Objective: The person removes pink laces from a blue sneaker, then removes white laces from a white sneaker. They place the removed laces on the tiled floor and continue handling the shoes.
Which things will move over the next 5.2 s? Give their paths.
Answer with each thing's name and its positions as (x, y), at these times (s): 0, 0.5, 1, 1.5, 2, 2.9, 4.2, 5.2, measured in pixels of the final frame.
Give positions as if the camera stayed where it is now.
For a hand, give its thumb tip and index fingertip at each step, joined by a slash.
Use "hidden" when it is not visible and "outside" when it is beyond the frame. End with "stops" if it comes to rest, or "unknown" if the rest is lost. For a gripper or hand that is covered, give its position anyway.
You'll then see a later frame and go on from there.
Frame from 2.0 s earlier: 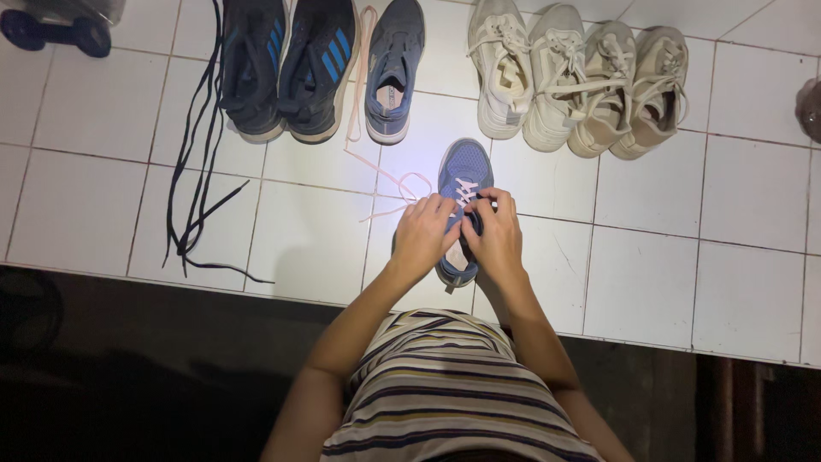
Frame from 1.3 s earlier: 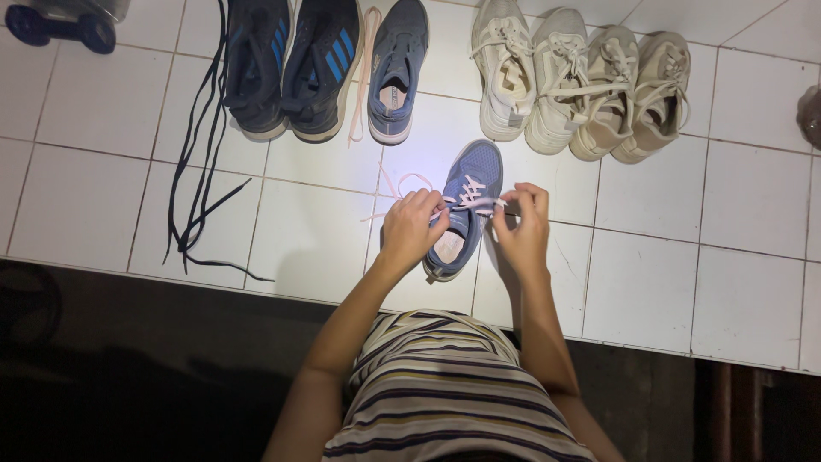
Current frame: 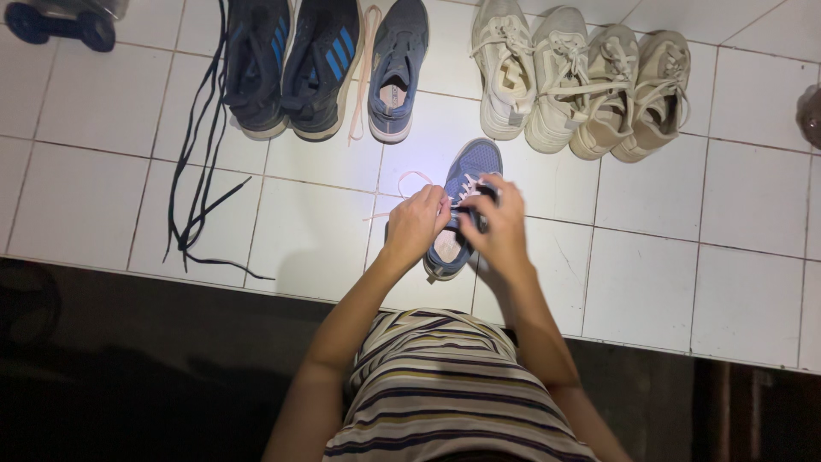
left hand: (448, 205)/(440, 201) (448, 206)/(440, 204) (448, 205)/(440, 202) (448, 202)/(441, 197) (465, 212)/(475, 197) (474, 232)/(486, 215) (474, 212)/(476, 197) (467, 225)/(461, 208)
right hand: (465, 218)/(469, 206) (482, 212)/(489, 208) (511, 211)/(523, 202) (468, 219)/(475, 216) (471, 232)/(486, 226) (487, 231)/(498, 234) (486, 227)/(496, 231) (469, 222)/(472, 211)

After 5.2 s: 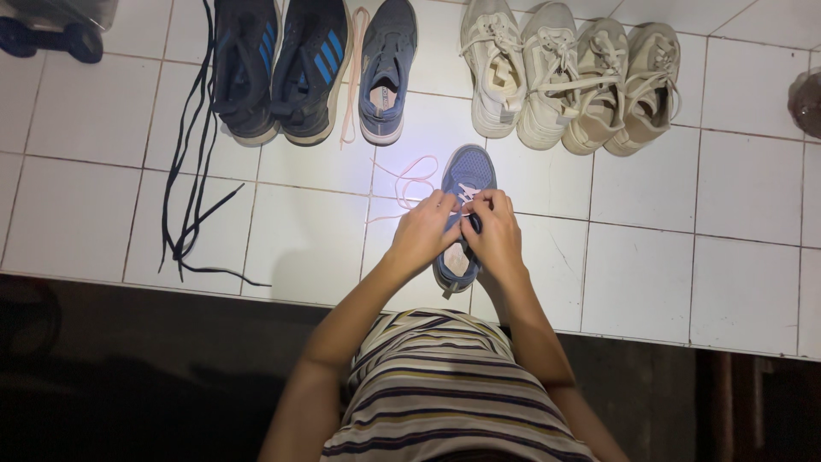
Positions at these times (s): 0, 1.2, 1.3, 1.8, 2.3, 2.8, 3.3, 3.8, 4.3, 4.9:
pink shoelace: (459, 196) (466, 197) (466, 196) (457, 192) (466, 197) (462, 191) (469, 192) (458, 192) (443, 193) (441, 191)
left hand: (461, 224)/(454, 207) (445, 214)/(439, 207) (445, 214)/(439, 207) (448, 214)/(439, 205) (443, 211)/(435, 203) (455, 219)/(462, 193) (466, 202)/(463, 185) (413, 146)/(442, 169) (472, 221)/(475, 196) (468, 204)/(468, 191)
right hand: (463, 220)/(466, 210) (538, 193)/(544, 193) (530, 194)/(539, 188) (462, 211)/(468, 206) (556, 202)/(559, 201) (480, 218)/(498, 198) (473, 215)/(484, 207) (487, 221)/(497, 217) stops

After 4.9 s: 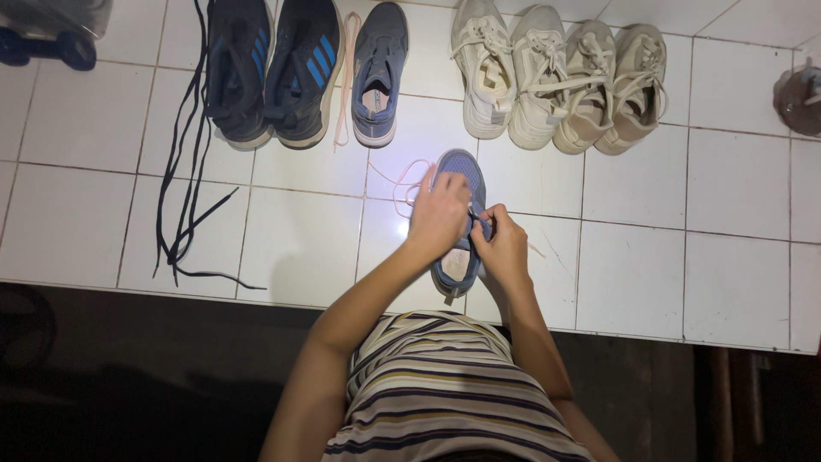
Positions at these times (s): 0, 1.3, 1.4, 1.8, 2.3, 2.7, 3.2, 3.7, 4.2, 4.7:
pink shoelace: (436, 194) (423, 188) (424, 189) (431, 198) (431, 192) (450, 197) (441, 198) (461, 200) (448, 198) (470, 199)
left hand: (463, 207)/(463, 194) (469, 220)/(467, 208) (465, 222)/(465, 210) (415, 197)/(408, 192) (452, 227)/(442, 208) (438, 221)/(435, 207) stops
right hand: (476, 223)/(485, 219) (474, 220)/(489, 210) (476, 219)/(488, 208) (472, 223)/(472, 207) (455, 216)/(456, 206) (489, 197)/(492, 195) (455, 216)/(458, 210) (530, 195)/(541, 187) (461, 211)/(466, 207) (571, 194)/(578, 193)

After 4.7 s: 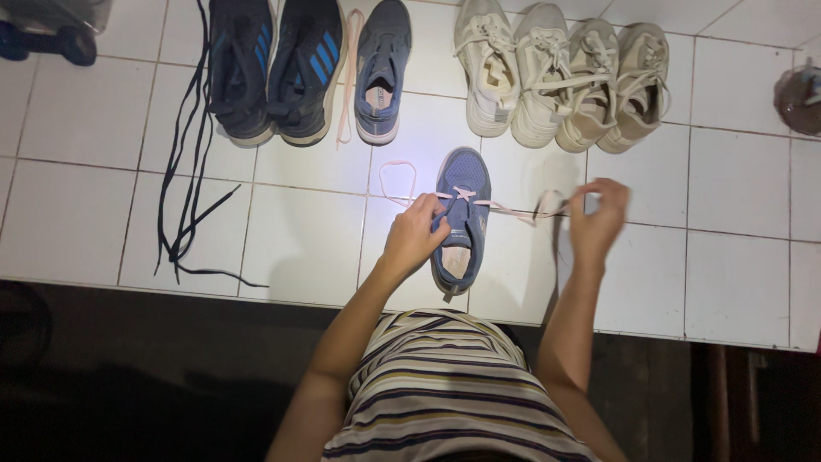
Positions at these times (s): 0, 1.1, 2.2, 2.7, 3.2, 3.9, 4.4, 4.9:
pink shoelace: (472, 198) (472, 200) (435, 188) (425, 184) (424, 179) (436, 177) (426, 180) (442, 182)
left hand: (445, 220)/(439, 209) (463, 200)/(465, 186) (471, 214)/(472, 195) (401, 150)/(395, 134) (473, 213)/(472, 199) (448, 191)/(441, 164) (452, 218)/(449, 197) (447, 213)/(448, 195)
right hand: (573, 192)/(580, 191) (477, 213)/(485, 207) (481, 213)/(489, 211) (483, 214)/(489, 213) (485, 212)/(491, 210) (481, 212)/(492, 204) (462, 202)/(465, 193) (501, 188)/(503, 183)

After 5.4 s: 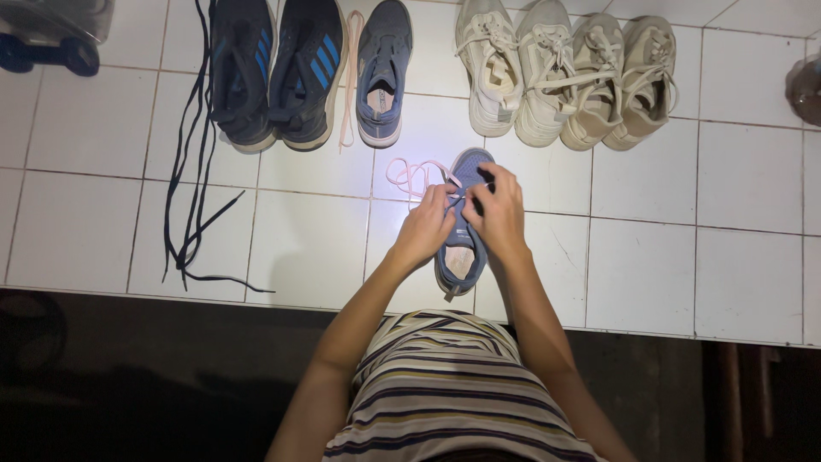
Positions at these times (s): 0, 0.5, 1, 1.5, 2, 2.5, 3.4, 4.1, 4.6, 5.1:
pink shoelace: (436, 182) (455, 187) (447, 185) (459, 188) (456, 187) (469, 192) (468, 189) (486, 192) (501, 193) (515, 187)
left hand: (454, 212)/(452, 190) (449, 212)/(452, 193) (452, 214)/(454, 193) (451, 213)/(453, 192) (449, 212)/(449, 189) (449, 212)/(450, 192) (460, 211)/(453, 192) (435, 212)/(433, 196) (452, 210)/(438, 189) (438, 196)/(431, 187)
right hand: (470, 200)/(473, 193) (505, 194)/(511, 184) (477, 200)/(484, 195) (506, 198)/(511, 191) (494, 199)/(500, 195) (515, 197)/(525, 186) (491, 201)/(494, 195) (543, 182)/(545, 180) (472, 196)/(474, 187) (532, 184)/(533, 181)

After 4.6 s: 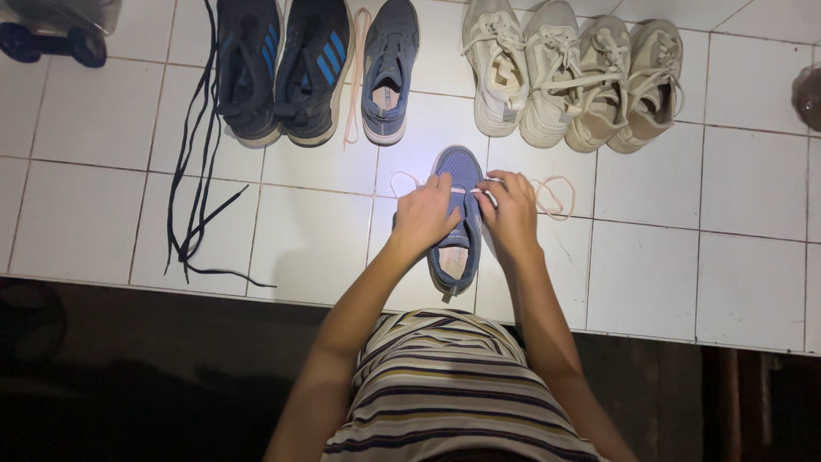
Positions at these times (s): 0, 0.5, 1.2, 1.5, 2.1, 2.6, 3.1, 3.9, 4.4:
pink shoelace: (507, 193) (519, 187) (530, 189) (523, 180) (535, 189) (523, 182) (533, 189) stops
left hand: (457, 209)/(443, 188) (443, 195)/(436, 186) stops
right hand: (477, 195)/(480, 186) (537, 185)/(538, 182) (480, 185)/(481, 182) (552, 171)/(553, 170) (482, 190)/(485, 187) (532, 184)/(535, 170) (486, 200)/(487, 196) (511, 182)/(506, 183) (504, 156)/(500, 157)

